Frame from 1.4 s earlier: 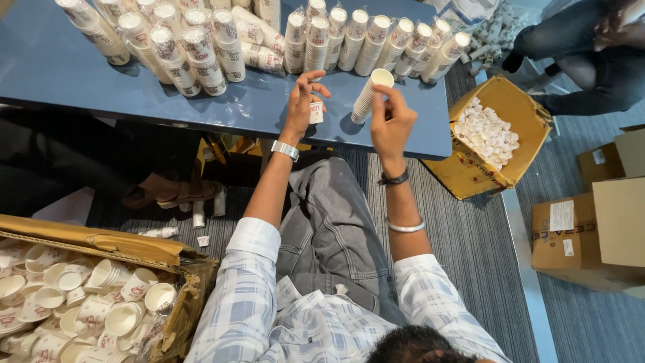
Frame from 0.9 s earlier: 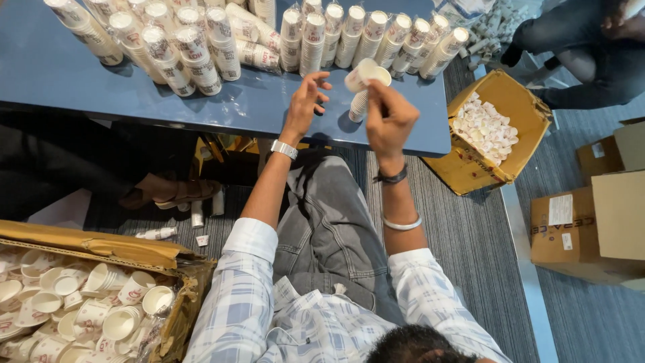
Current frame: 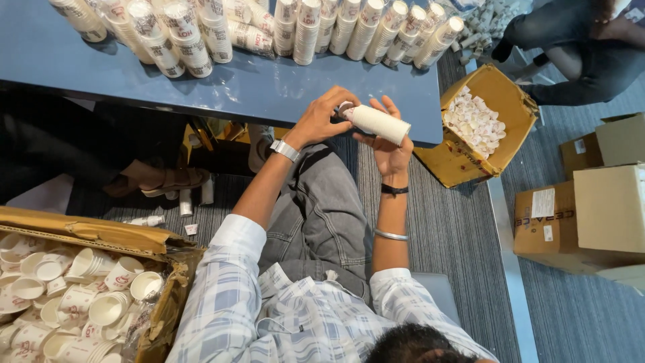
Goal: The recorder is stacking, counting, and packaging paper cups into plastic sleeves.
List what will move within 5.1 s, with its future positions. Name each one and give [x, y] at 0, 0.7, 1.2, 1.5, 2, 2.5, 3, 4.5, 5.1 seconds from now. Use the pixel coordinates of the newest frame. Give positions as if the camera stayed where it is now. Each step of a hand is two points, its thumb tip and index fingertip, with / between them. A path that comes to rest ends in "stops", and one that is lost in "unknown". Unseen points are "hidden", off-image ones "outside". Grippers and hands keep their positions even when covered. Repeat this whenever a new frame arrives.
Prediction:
stack of white paper cups: [377, 123] [331, 138] [324, 148] [333, 150] [337, 148] [379, 159] [409, 169] [371, 170] [372, 163]
clear plastic sleeve: hidden hidden hidden hidden outside [222, 179] [331, 99] [356, 115] [352, 118]
left hand: [351, 126]/[356, 105] [300, 118]/[299, 96] outside outside outside [187, 156]/[194, 142] [298, 75]/[298, 73] [348, 152]/[345, 149] [353, 158]/[349, 153]
right hand: [403, 126]/[386, 100] [361, 152]/[338, 117] [354, 151]/[333, 115] [355, 152]/[338, 122] [361, 152]/[341, 122] [401, 171]/[381, 138] [430, 198]/[411, 155] [388, 197]/[368, 159] [383, 183]/[374, 153]

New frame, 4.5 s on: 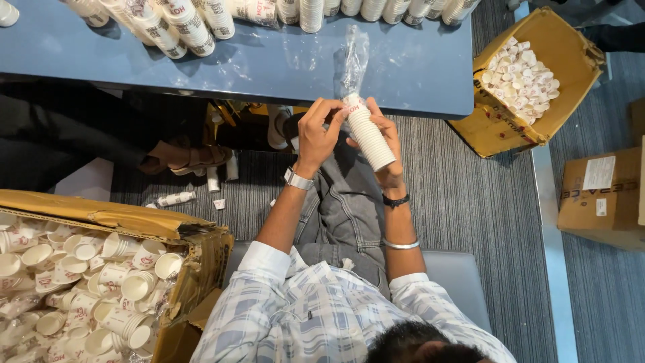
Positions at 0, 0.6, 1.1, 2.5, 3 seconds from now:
stack of white paper cups: [368, 133] [370, 124] [360, 123] [353, 114] [355, 124]
clear plastic sleeve: [353, 65] [348, 68] [343, 77] [352, 113] [358, 127]
left hand: [346, 110]/[343, 106] [352, 117]/[348, 111] [355, 125]/[352, 120] [376, 165]/[381, 158] [352, 128]/[336, 114]
right hand: [390, 162]/[371, 116] [385, 146]/[378, 109] [365, 136]/[371, 110] [376, 131]/[375, 121] [377, 133]/[377, 132]

